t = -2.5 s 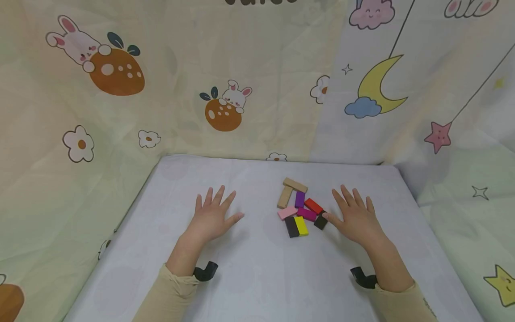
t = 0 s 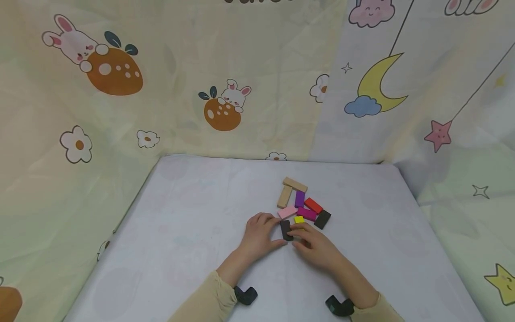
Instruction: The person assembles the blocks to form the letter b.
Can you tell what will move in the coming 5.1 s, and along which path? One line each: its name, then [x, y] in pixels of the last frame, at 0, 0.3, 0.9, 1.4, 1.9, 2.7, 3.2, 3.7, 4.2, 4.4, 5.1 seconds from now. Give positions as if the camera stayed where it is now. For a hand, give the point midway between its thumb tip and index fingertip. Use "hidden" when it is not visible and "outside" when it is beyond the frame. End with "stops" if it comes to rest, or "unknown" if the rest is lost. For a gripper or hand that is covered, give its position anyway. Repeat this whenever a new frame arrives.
black block: [286, 230] [285, 230] [272, 233] [265, 239] stops
yellow block: [299, 220] [299, 220] [299, 220] [299, 220] [299, 220] [297, 227] [296, 228] [272, 214] [267, 210] [269, 209] [261, 218]
pink block: [287, 212] [287, 212] [287, 212] [287, 212] [287, 212] [287, 212] [287, 212] [292, 208] [297, 204] [299, 202] [294, 205]
left hand: [285, 232] [285, 232] [270, 235] [263, 241] stops
right hand: [292, 240] [294, 238] [294, 238] [295, 238] [305, 234] [303, 234] [300, 232] [277, 218] [272, 214] [274, 213] [266, 221]

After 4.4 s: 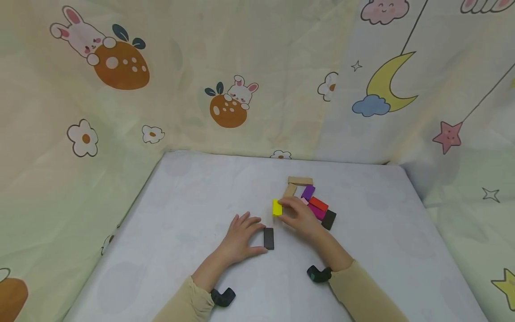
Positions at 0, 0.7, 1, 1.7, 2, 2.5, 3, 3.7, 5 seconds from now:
yellow block: [277, 208] [269, 217] stops
right hand: [278, 211] [271, 219] [270, 220] [272, 222] [272, 223] [270, 222] [271, 221] [272, 219] [285, 207]

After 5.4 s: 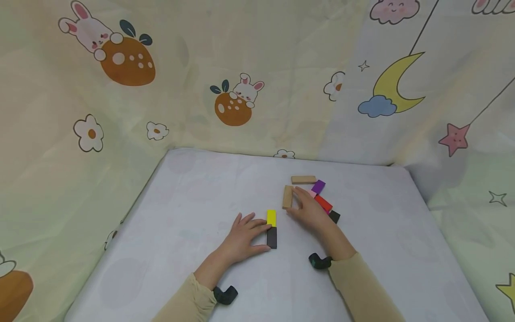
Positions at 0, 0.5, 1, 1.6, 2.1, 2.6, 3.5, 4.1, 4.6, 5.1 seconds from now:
plain wooden block: [287, 197] [287, 197] [286, 196] [273, 200] stops
plain wooden block: [303, 180] [303, 180] [303, 180] [303, 180] [303, 180] [303, 180] [303, 180] [303, 181] [298, 181] [293, 183]
right hand: [291, 199] [290, 197] [289, 197] [276, 200] [274, 200] [274, 200] [282, 198] [292, 189] [290, 190] [291, 193]

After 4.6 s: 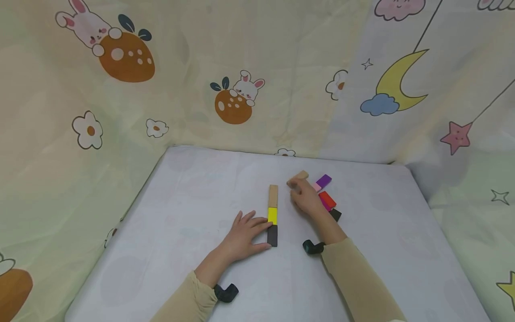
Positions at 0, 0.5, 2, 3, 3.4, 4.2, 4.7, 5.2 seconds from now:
plain wooden block: [299, 177] [295, 179] [291, 182] [285, 180] [279, 176] [273, 175] stops
right hand: [292, 186] [293, 189] [295, 182] [288, 180] [282, 175] [276, 175] stops

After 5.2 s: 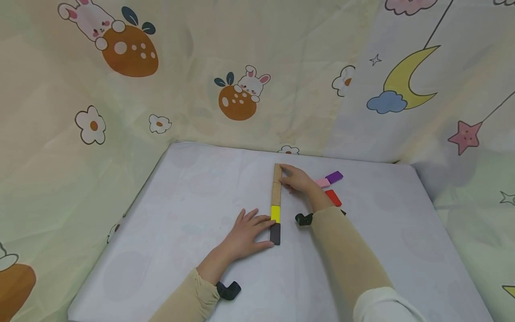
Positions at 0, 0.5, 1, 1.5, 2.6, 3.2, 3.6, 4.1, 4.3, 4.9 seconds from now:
dark green-black block: hidden [338, 216] [338, 216] [338, 218] [337, 222] [336, 220] [324, 213] [304, 198] [299, 194] [293, 191]
right hand: [282, 173] [296, 188] [332, 212] [347, 215] [340, 225] [340, 222] [327, 216] [307, 201] [302, 195] [296, 191]

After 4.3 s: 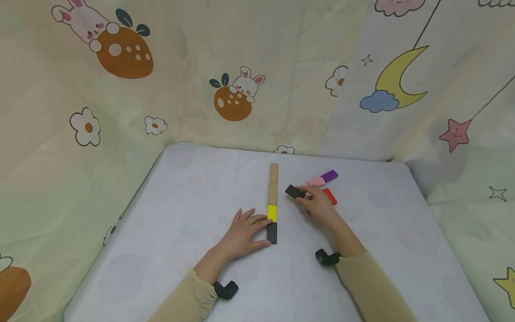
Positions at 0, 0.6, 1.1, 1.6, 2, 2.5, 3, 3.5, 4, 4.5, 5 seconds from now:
right hand: [298, 194] [292, 191] [290, 191] [290, 190] [290, 189] [290, 189] [290, 189] [296, 191] [328, 203] [330, 208] [329, 208]

